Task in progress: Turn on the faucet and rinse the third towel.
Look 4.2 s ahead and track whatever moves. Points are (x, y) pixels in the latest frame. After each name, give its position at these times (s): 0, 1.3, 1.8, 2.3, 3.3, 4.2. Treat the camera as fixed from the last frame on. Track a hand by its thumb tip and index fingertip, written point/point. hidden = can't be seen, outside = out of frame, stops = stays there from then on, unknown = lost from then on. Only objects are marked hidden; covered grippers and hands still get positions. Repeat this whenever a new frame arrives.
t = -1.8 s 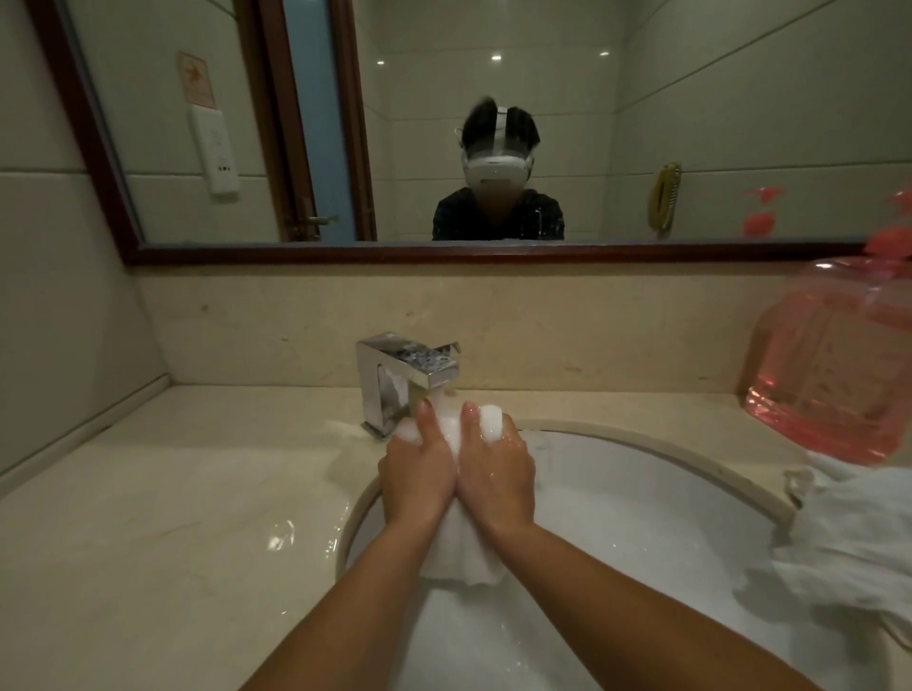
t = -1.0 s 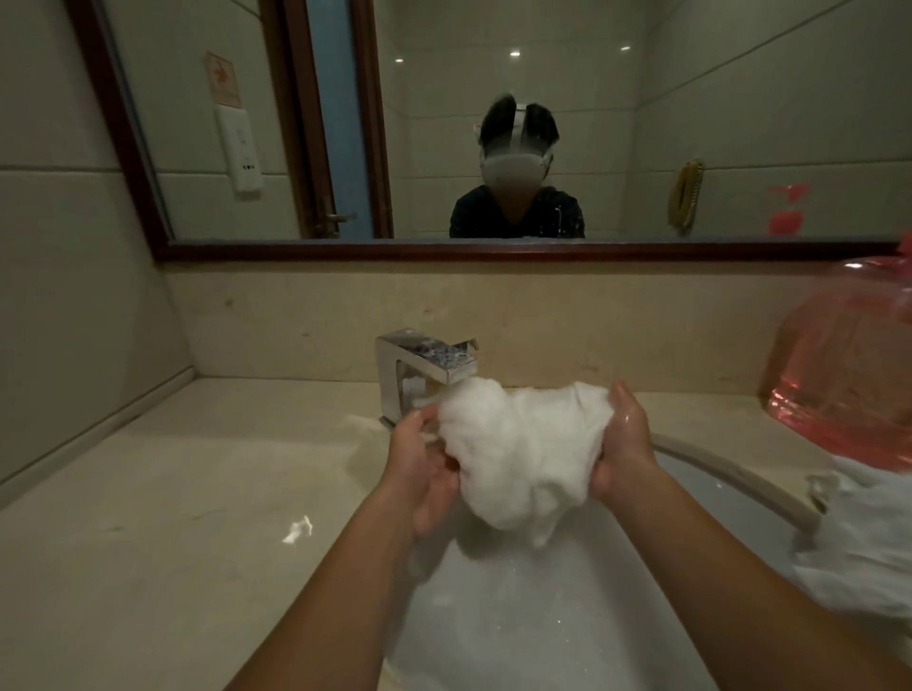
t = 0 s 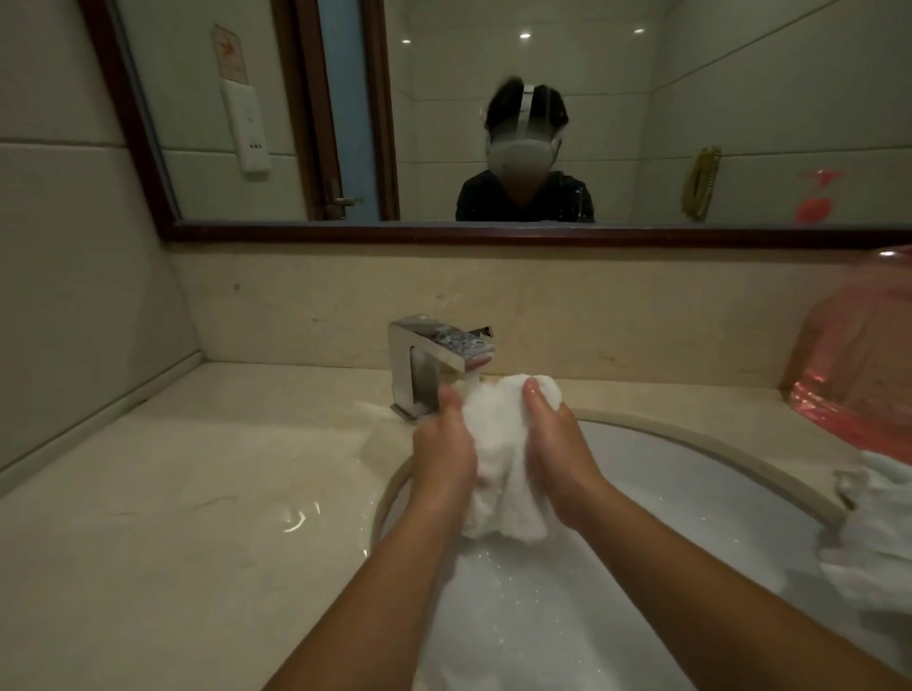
wet white towel: (502, 456) (497, 473) (489, 484) (477, 512) (498, 510) (511, 475)
left hand: (448, 373)/(485, 415) (435, 370)/(465, 420) (457, 375)/(457, 388) (437, 373)/(444, 404) (488, 372)/(490, 412) (449, 380)/(452, 417)
right hand: (526, 371)/(505, 391) (512, 429)/(494, 445) (515, 387)/(502, 398) (517, 385)/(497, 395) (504, 387)/(503, 400) (550, 370)/(539, 383)

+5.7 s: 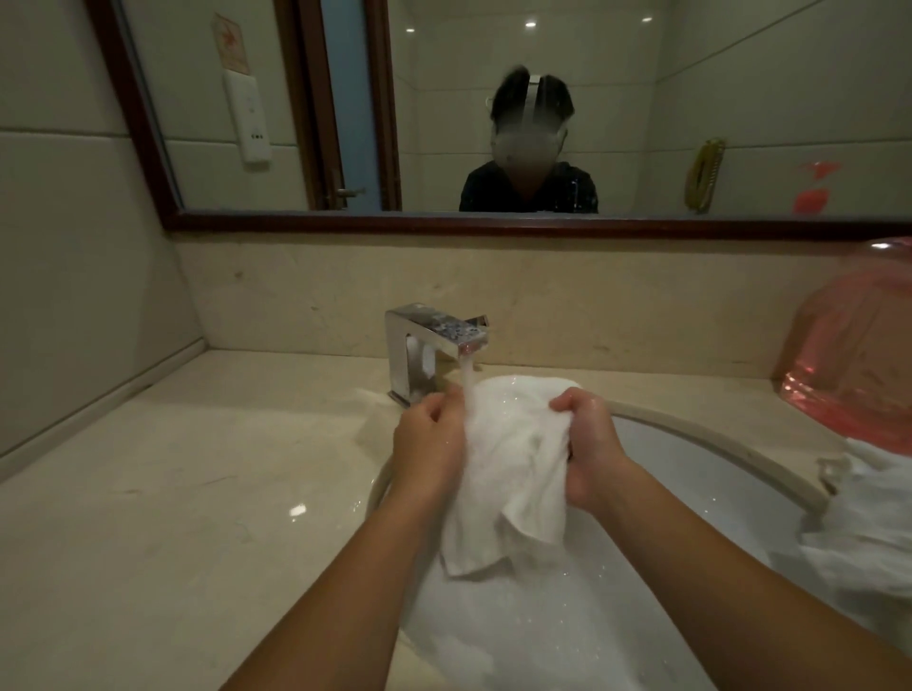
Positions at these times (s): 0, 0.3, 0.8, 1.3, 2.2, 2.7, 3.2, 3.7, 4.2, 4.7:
wet white towel: (507, 470) (515, 437) (499, 433) (491, 445) (483, 452) (484, 464) (508, 474) (514, 458) (496, 450) (508, 436)
left hand: (452, 380)/(473, 405) (442, 355)/(507, 398) (415, 350)/(444, 389) (450, 368)/(455, 403) (452, 359)/(454, 393) (447, 368)/(455, 402) (435, 367)/(477, 402) (458, 350)/(501, 393) (419, 350)/(432, 358) (465, 411)/(463, 392)
right hand: (544, 411)/(517, 412) (555, 384)/(527, 383) (548, 376)/(526, 384) (524, 380)/(511, 390) (516, 365)/(497, 393) (520, 381)/(530, 402) (510, 420)/(503, 421) (551, 390)/(528, 392) (533, 388)/(510, 405) (565, 384)/(549, 394)

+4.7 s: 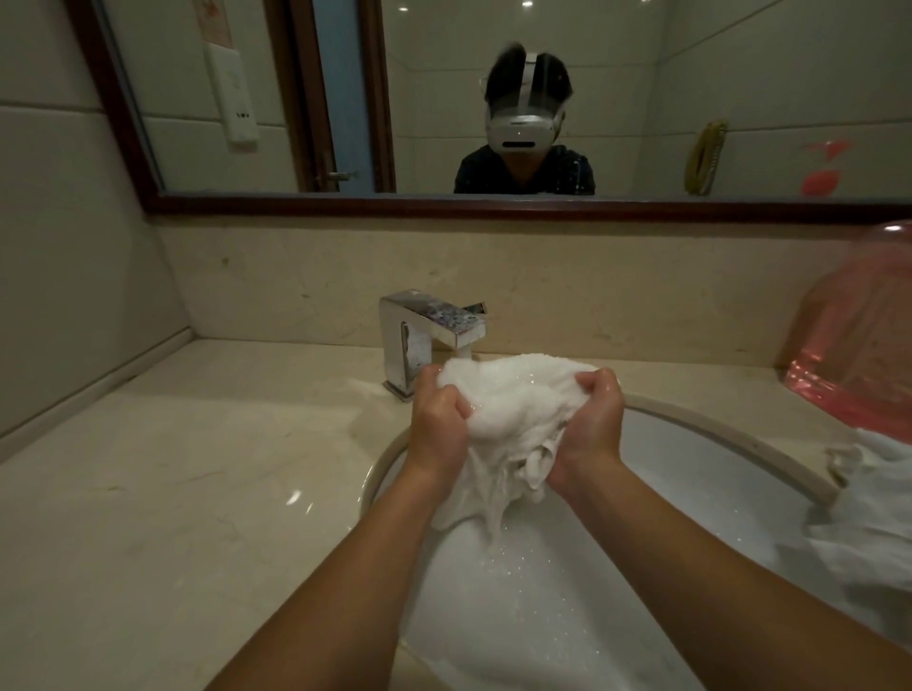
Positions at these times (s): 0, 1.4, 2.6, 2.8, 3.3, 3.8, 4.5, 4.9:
wet white towel: (507, 427) (494, 457) (491, 441) (492, 441) (479, 442) (477, 437) (483, 423) (483, 428)
left hand: (463, 402)/(461, 382) (442, 358)/(491, 399) (409, 359)/(438, 375) (408, 360)/(439, 376) (382, 372)/(428, 385) (370, 375)/(421, 383) (373, 361)/(413, 368) (379, 351)/(416, 367)
right hand: (567, 374)/(550, 384) (496, 404)/(502, 383) (488, 393)/(482, 394) (497, 385)/(481, 396) (538, 328)/(495, 367) (510, 343)/(480, 371) (529, 334)/(502, 348) (535, 339)/(502, 364)

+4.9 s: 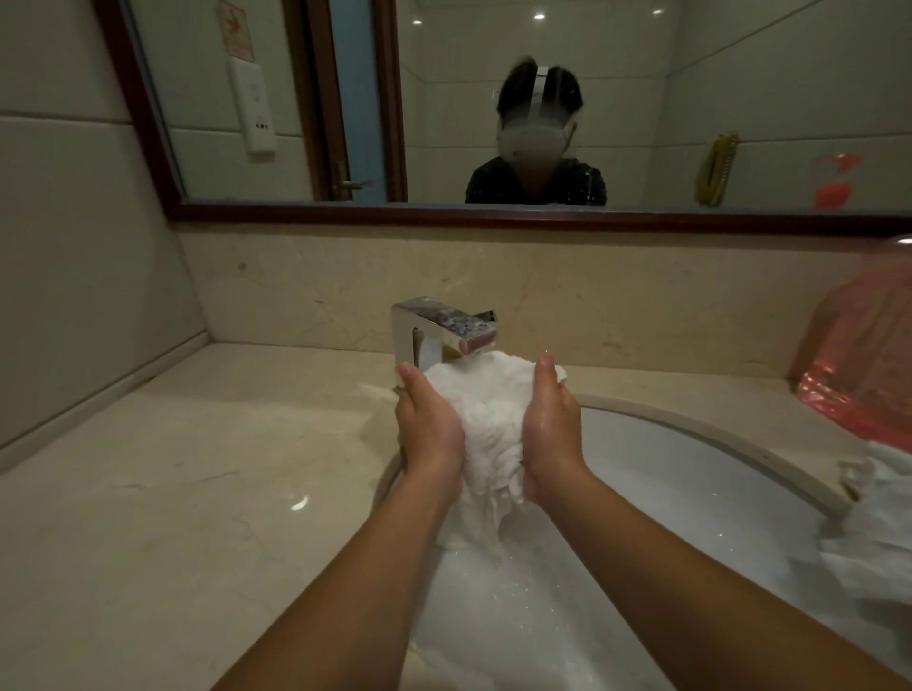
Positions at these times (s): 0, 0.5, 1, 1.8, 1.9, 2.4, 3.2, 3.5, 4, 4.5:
wet white towel: (492, 435) (486, 434) (489, 439) (489, 461) (487, 465) (477, 469) (503, 444) (503, 443) (487, 440) (520, 449)
left hand: (391, 356)/(426, 373) (391, 357)/(438, 372) (403, 354)/(447, 377) (413, 355)/(457, 387) (402, 361)/(444, 388) (383, 352)/(448, 384) (456, 349)/(488, 394) (459, 351)/(489, 390) (428, 364)/(443, 397) (472, 368)/(470, 394)
right hand: (544, 346)/(512, 371) (535, 349)/(507, 369) (536, 353)/(505, 373) (543, 359)/(518, 380) (537, 362)/(507, 388) (470, 433)/(498, 397) (542, 382)/(534, 394) (510, 375)/(511, 379) (519, 355)/(496, 371) (529, 373)/(530, 388)

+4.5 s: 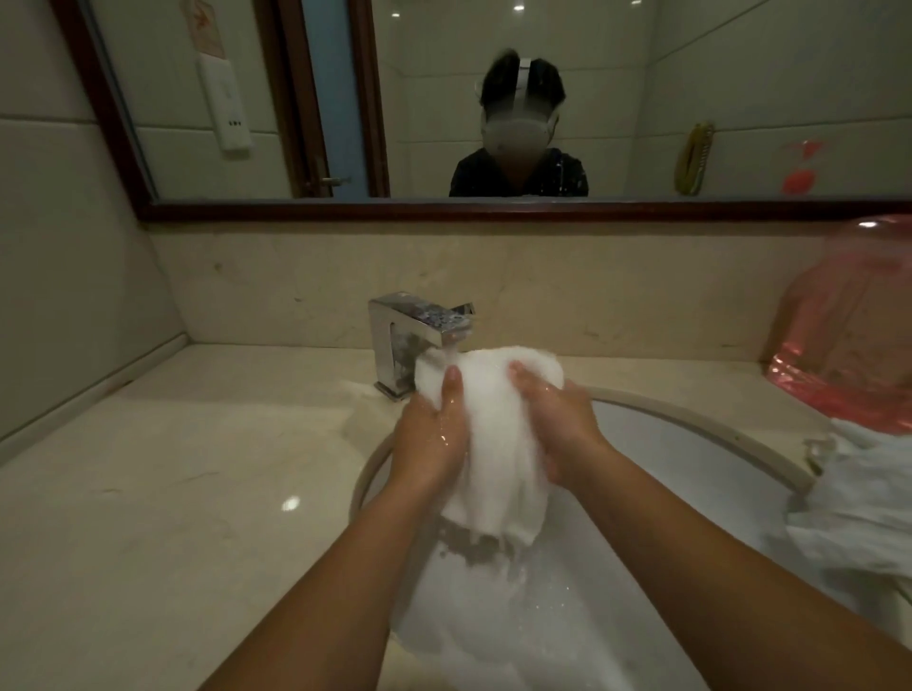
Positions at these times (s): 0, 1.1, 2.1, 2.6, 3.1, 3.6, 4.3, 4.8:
wet white towel: (499, 439) (477, 424) (470, 426) (466, 431) (468, 432) (463, 428) (494, 450) (491, 433)
left hand: (448, 361)/(449, 387) (430, 354)/(460, 383) (431, 350)/(449, 375) (436, 345)/(460, 379) (419, 332)/(428, 374) (398, 337)/(434, 376) (458, 341)/(479, 389) (360, 370)/(423, 380)
right hand: (506, 364)/(508, 378) (468, 383)/(456, 414) (510, 364)/(505, 370) (505, 357)/(502, 362) (509, 330)/(486, 370) (494, 352)/(503, 367) (541, 360)/(479, 392) (592, 358)/(524, 367)

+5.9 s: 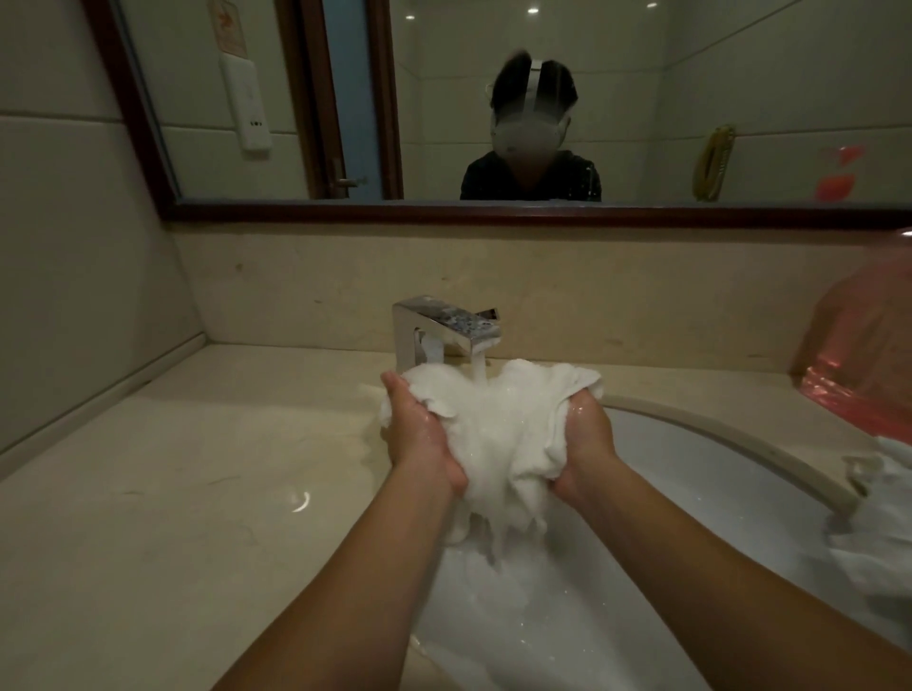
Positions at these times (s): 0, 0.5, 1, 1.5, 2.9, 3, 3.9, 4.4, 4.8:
wet white towel: (499, 439) (519, 427) (513, 433) (503, 431) (502, 419) (509, 420) (536, 435) (506, 430) (508, 428)
left hand: (382, 364)/(430, 382) (462, 347)/(490, 369) (432, 369)/(470, 371) (443, 348)/(485, 369) (486, 348)/(479, 371) (510, 360)/(499, 378) (447, 356)/(511, 389) (437, 387)/(452, 405) (432, 396)/(426, 408)
right hand: (555, 379)/(523, 384) (617, 342)/(545, 358) (563, 374)/(529, 380) (541, 356)/(510, 377) (519, 355)/(471, 392) (522, 363)/(488, 393) (599, 339)/(569, 363) (590, 347)/(530, 369) (603, 354)/(562, 374)

